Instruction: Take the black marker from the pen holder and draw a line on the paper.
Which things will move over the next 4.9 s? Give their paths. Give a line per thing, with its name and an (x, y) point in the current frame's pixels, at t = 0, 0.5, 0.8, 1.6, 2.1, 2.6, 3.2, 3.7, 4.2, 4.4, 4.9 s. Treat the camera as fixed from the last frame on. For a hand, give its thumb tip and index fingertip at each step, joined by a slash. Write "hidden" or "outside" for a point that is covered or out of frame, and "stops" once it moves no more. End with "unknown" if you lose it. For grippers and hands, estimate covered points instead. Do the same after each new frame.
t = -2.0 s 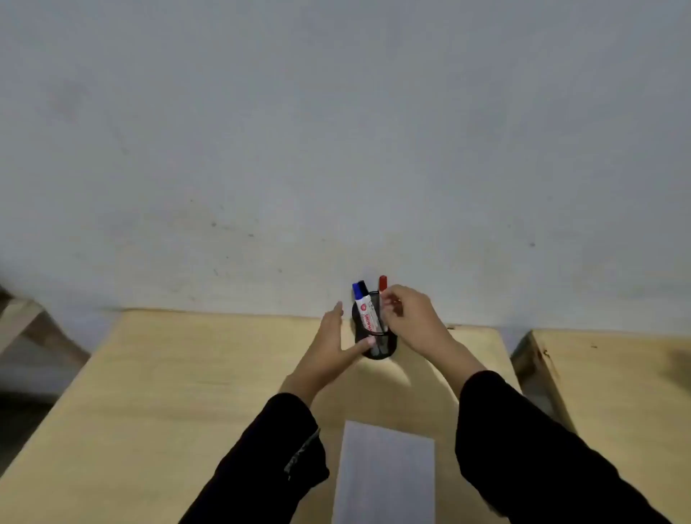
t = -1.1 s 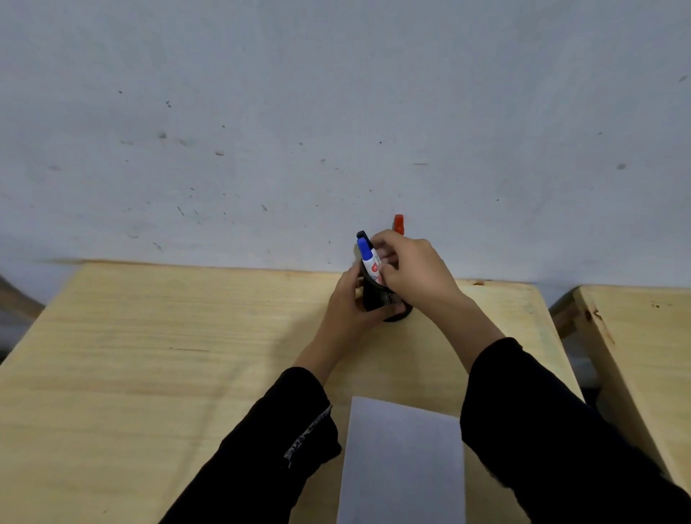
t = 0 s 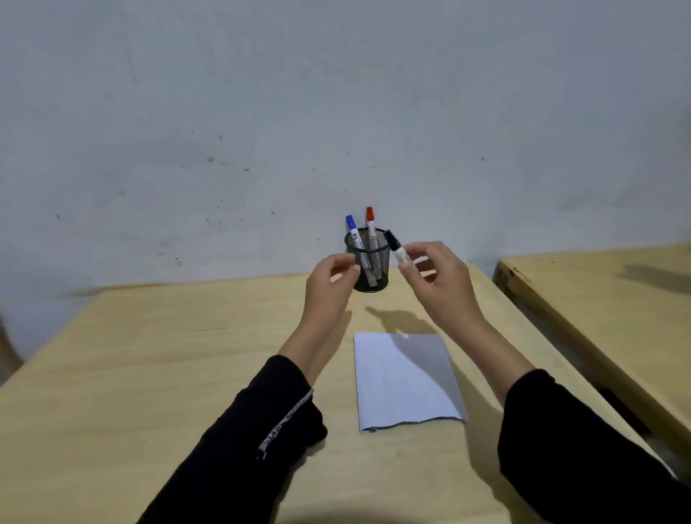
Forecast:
black marker: (402, 256) (402, 324) (424, 312) (416, 314) (434, 309) (432, 309) (393, 311) (387, 309) (393, 310) (407, 307) (437, 299)
black marker cap: (392, 240) (376, 308) (369, 302) (365, 316) (317, 326) (323, 336) (323, 336) (323, 336) (323, 336) (323, 336) (345, 329)
left hand: (356, 267)/(356, 258) (372, 309)/(377, 302) (364, 304)/(368, 297) (357, 316)/(363, 317) (322, 331)/(322, 333) (332, 321)/(323, 303) (369, 384)/(367, 358) (369, 386)/(367, 358) (370, 385)/(368, 359) (370, 386)/(368, 360) (341, 324)/(347, 322)
right hand: (401, 260)/(398, 252) (404, 323)/(396, 317) (424, 309)/(425, 298) (379, 314)/(378, 306) (399, 307)/(399, 304) (399, 308)/(398, 308) (368, 318)/(375, 316) (361, 322)/(369, 317) (368, 320)/(375, 316) (378, 307)/(380, 303) (398, 293)/(398, 293)

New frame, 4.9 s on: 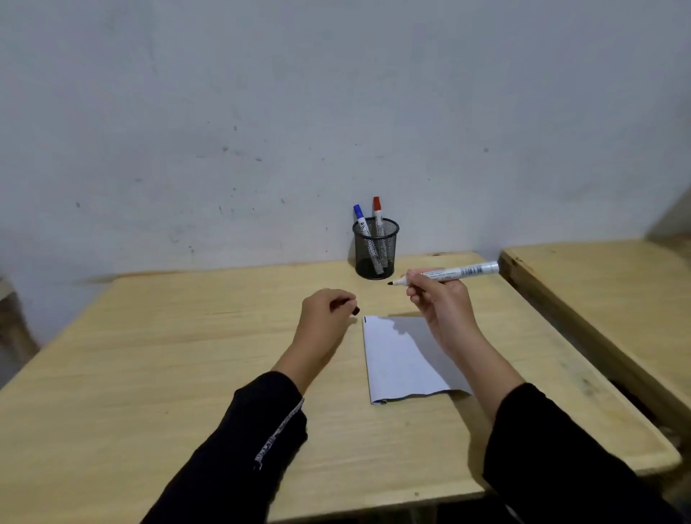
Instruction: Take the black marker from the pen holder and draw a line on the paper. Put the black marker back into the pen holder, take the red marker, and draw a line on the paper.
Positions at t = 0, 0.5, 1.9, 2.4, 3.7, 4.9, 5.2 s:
black marker: (445, 274) (448, 274) (399, 232) (415, 202) (377, 223) (373, 238) (373, 238)
red marker: (380, 232) (380, 232) (380, 232) (380, 232) (380, 232) (407, 195) (419, 227)
black marker cap: (354, 310) (391, 279) (373, 210) (427, 178) (373, 206) (360, 211) (360, 211)
red marker cap: (377, 203) (377, 203) (377, 203) (377, 203) (377, 203) (421, 169) (433, 196)
left hand: (350, 306)/(356, 305) (385, 277)/(388, 272) (372, 204)/(375, 199) (365, 254)/(353, 244) (389, 256)/(370, 234) (382, 253)/(361, 239) (382, 200)/(383, 195)
right hand: (406, 274)/(406, 274) (408, 268)/(407, 270) (404, 253)/(407, 241) (397, 223)/(402, 214) (375, 226)/(381, 220) (410, 185)/(411, 179) (421, 216)/(421, 209)

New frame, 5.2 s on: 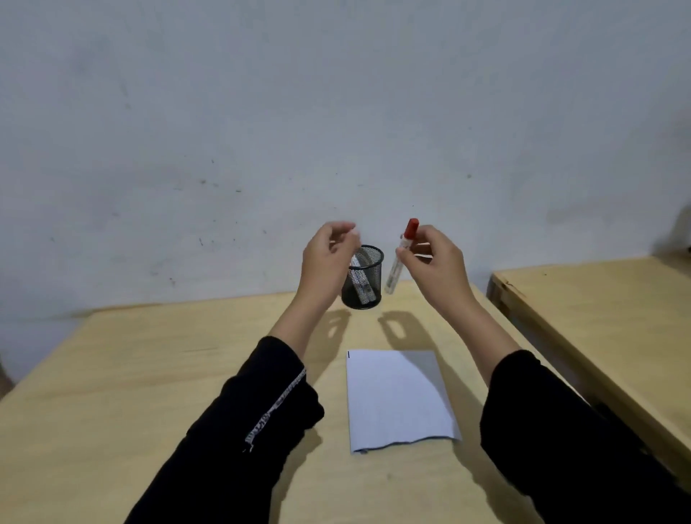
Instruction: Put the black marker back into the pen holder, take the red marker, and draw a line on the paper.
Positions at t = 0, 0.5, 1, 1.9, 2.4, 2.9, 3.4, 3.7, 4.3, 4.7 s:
red marker: (401, 257) (357, 314) (352, 323) (397, 311) (412, 304) (408, 315) (394, 313) (386, 328) stops
red marker cap: (411, 228) (355, 300) (329, 303) (352, 312) (309, 312) (312, 341) (312, 346) stops
left hand: (359, 233)/(360, 228) (351, 288)/(354, 281) (322, 294)/(326, 292) (347, 308)/(355, 303) (304, 304)/(315, 316) (314, 344)/(315, 346) (347, 368)/(349, 356) (357, 384)/(350, 376) (359, 385)/(354, 368) (358, 385)/(352, 370)
right hand: (400, 248)/(400, 240) (361, 310)/(354, 310) (372, 326)/(362, 312) (372, 303)/(374, 300) (386, 300)/(389, 295) (382, 319)/(384, 314) (370, 314)/(372, 314) (365, 328)/(367, 327) stops

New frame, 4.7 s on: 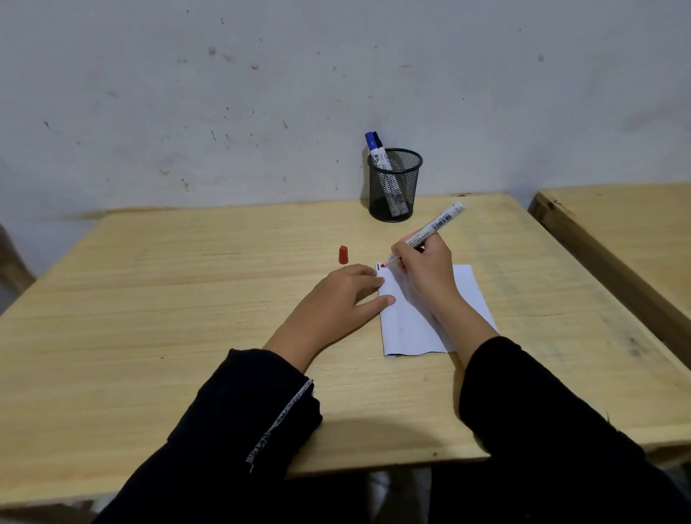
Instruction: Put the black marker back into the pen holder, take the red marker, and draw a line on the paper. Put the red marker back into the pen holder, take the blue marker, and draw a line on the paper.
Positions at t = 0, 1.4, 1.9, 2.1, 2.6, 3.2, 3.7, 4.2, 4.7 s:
red marker: (425, 232) (462, 197) (462, 191) (466, 194) (472, 193) (409, 207) (451, 108) (416, 102) (410, 149)
red marker cap: (343, 254) (381, 202) (398, 203) (404, 203) (409, 206) (373, 171) (469, 63) (420, 58) (411, 112)
left hand: (392, 294)/(384, 281) (376, 202)/(380, 202) (394, 198)/(398, 198) (400, 199)/(403, 197) (405, 203)/(409, 202) (376, 166)/(378, 157) (390, 173)/(368, 162) (412, 192)/(390, 172) (409, 193)/(390, 172)
right hand: (397, 239)/(401, 237) (423, 197)/(425, 197) (419, 193)/(420, 195) (422, 192)/(423, 194) (420, 194)/(422, 199) (421, 232)/(423, 215) (426, 137)/(446, 113) (408, 108)/(406, 112) (404, 134)/(414, 142)

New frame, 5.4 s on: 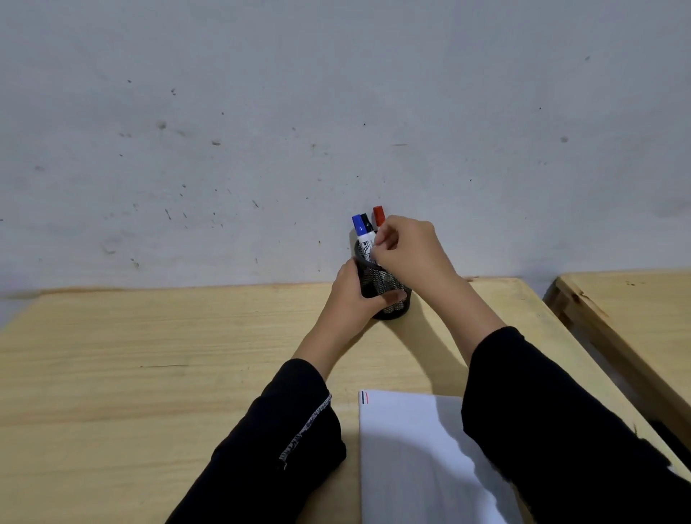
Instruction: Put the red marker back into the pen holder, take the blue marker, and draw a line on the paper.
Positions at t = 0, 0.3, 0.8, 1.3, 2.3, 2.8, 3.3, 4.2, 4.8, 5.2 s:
blue marker: (369, 256) (365, 255) (393, 211) (445, 312) (471, 366) (472, 361) (478, 370) (429, 371) stops
blue marker cap: (360, 225) (355, 228) (406, 176) (443, 260) (367, 370) (320, 361) (315, 374) (313, 388) stops
left hand: (406, 290)/(381, 260) (407, 290)/(378, 259) (408, 291)/(375, 273) (394, 241)/(400, 229) (358, 348)/(368, 349) (322, 325)/(325, 357) (325, 375)/(319, 378) (386, 454)/(377, 427) (385, 455)/(375, 433) (384, 454)/(376, 426)
right hand: (385, 249)/(377, 244) (364, 251)/(360, 245) (389, 205)/(392, 200) (437, 298)/(431, 290) (479, 371)/(480, 354) (425, 349)/(425, 344) (434, 359)/(434, 359) (385, 377)/(396, 380) (389, 376)/(398, 375) (391, 381)/(403, 391)

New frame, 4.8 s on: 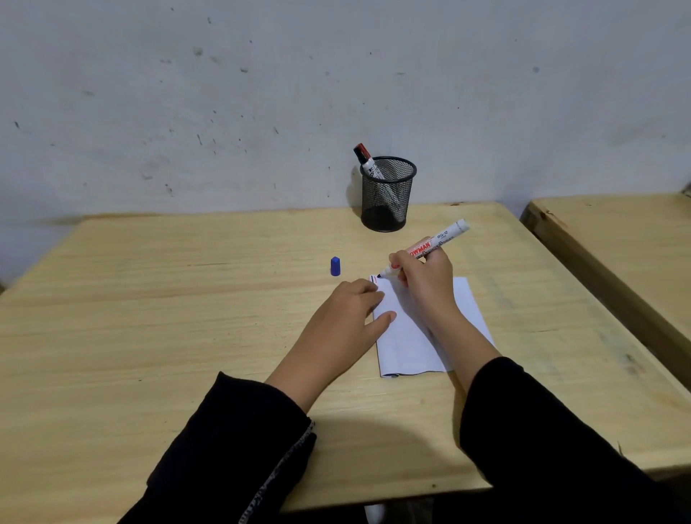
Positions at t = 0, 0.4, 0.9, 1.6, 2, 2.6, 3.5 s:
blue marker: (424, 247) (424, 248) (441, 246) (481, 220) (481, 220) (435, 189) (403, 137)
blue marker cap: (335, 266) (335, 266) (335, 266) (386, 222) (413, 221) (377, 175) (417, 101)
left hand: (392, 306)/(383, 300) (391, 305)/(384, 295) (392, 307)/(382, 304) (375, 222)/(381, 215) (403, 224)/(408, 214) (364, 173)/(371, 159) (381, 215)/(373, 192)
right hand: (393, 254)/(400, 253) (395, 259)/(405, 260) (408, 246)/(415, 249) (437, 212)/(442, 215) (435, 211)/(442, 216) (455, 197)/(462, 191) (385, 155)/(398, 133)

